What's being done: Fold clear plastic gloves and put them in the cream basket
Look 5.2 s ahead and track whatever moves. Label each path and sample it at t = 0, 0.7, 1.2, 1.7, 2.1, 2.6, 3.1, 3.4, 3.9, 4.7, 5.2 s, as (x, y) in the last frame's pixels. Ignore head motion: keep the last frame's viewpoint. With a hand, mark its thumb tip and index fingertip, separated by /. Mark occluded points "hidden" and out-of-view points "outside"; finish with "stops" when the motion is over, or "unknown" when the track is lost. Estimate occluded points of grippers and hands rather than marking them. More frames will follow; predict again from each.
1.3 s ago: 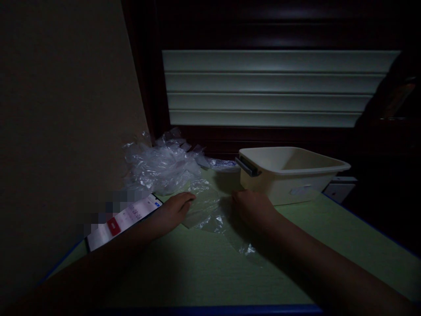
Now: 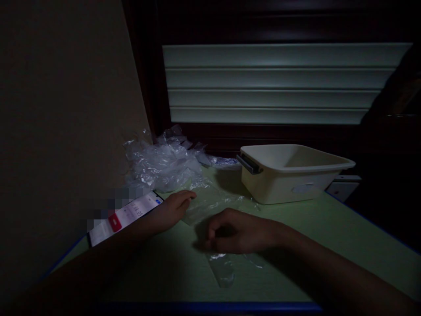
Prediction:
clear plastic glove: (214, 211) (209, 217) (210, 217) (209, 218) (207, 216) (211, 226) (215, 217) (211, 213) (212, 211) (205, 212) (203, 212)
left hand: (190, 200)/(198, 197) (196, 200)/(199, 200) (201, 214)/(198, 218) (196, 208)/(182, 230) (189, 188)/(193, 203) (205, 228)/(204, 199) (207, 226)/(199, 198) (205, 221)/(196, 197) (205, 221)/(196, 197) (199, 228)/(201, 203) (193, 212)/(198, 199)
right hand: (207, 250)/(216, 255) (213, 214)/(208, 207) (216, 211)/(210, 204) (216, 212)/(210, 204) (216, 213)/(210, 205) (205, 219)/(200, 197) (219, 198)/(223, 189) (216, 196)/(221, 177) (219, 194)/(223, 179) (214, 211)/(210, 190) (215, 217)/(207, 205)

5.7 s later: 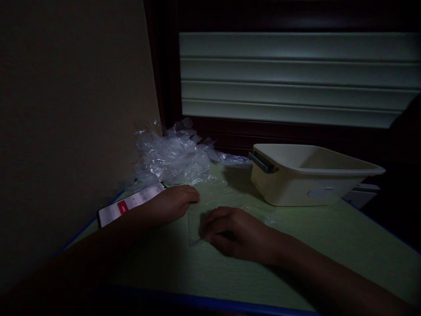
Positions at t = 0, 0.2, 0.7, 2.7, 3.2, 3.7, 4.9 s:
clear plastic glove: (210, 204) (210, 204) (215, 205) (220, 211) (218, 215) (222, 216) (226, 225)
left hand: (190, 202)/(200, 205) (188, 193)/(196, 199) (203, 209)/(194, 216) unknown
right hand: (212, 238)/(205, 248) (212, 215)/(211, 223) (217, 199)/(218, 200) (231, 210)/(223, 212) (229, 222)/(210, 208) (244, 212)/(227, 197) (218, 221)/(225, 223)

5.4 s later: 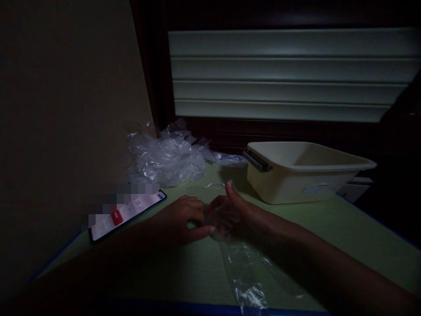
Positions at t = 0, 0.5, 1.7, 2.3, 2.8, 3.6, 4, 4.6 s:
clear plastic glove: (227, 232) (226, 234) (223, 235) (221, 240) (223, 231) (220, 232) stops
left hand: (211, 231)/(205, 233) (212, 228)/(205, 231) (206, 224)/(204, 225) (199, 221)/(193, 228) (201, 223)/(194, 230) (200, 213)/(199, 219) (197, 229)/(208, 239) (197, 237)/(210, 243)
right hand: (222, 183)/(212, 221) (213, 207)/(215, 207) (217, 227)/(210, 210) (215, 220)/(215, 223) (234, 214)/(234, 215) (222, 219)/(224, 224) (227, 222)/(223, 226) (229, 254)/(224, 261)

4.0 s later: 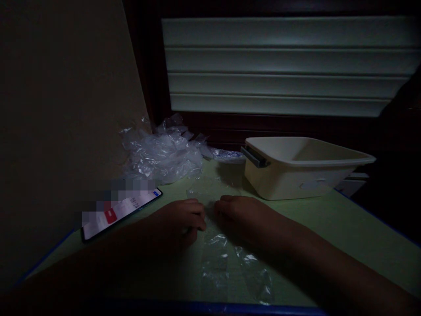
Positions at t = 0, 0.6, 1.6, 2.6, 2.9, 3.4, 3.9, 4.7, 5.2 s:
clear plastic glove: (217, 232) (214, 230) (221, 225) (221, 230) (221, 227) (225, 232) (222, 219) (224, 216) (224, 216)
left hand: (192, 227)/(203, 237) (193, 235)/(206, 240) (209, 232)/(209, 228) (208, 231)/(200, 232) (209, 228)/(204, 229) (212, 238)/(211, 242) (219, 259)/(207, 250) (223, 239)/(216, 246) (225, 239)/(216, 245)
right hand: (223, 219)/(219, 224) (225, 251)/(219, 259) (221, 227)/(216, 218) (219, 209)/(219, 211) (223, 203)/(224, 205) (220, 204)/(218, 208) (238, 248)/(234, 257) (240, 245)/(235, 246) (236, 243)/(235, 247)

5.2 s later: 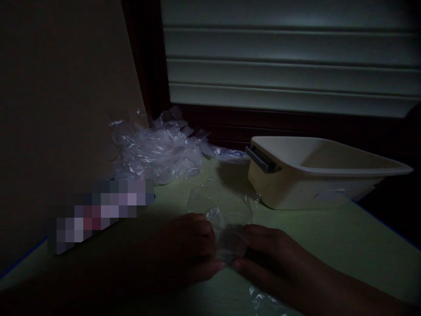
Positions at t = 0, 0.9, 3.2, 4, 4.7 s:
left hand: (223, 262)/(212, 267) (223, 276)/(217, 269) unknown
right hand: (236, 264)/(235, 270) (242, 250)/(229, 247) (248, 264)/(249, 278) (247, 255)/(244, 251) (241, 261)/(236, 272)

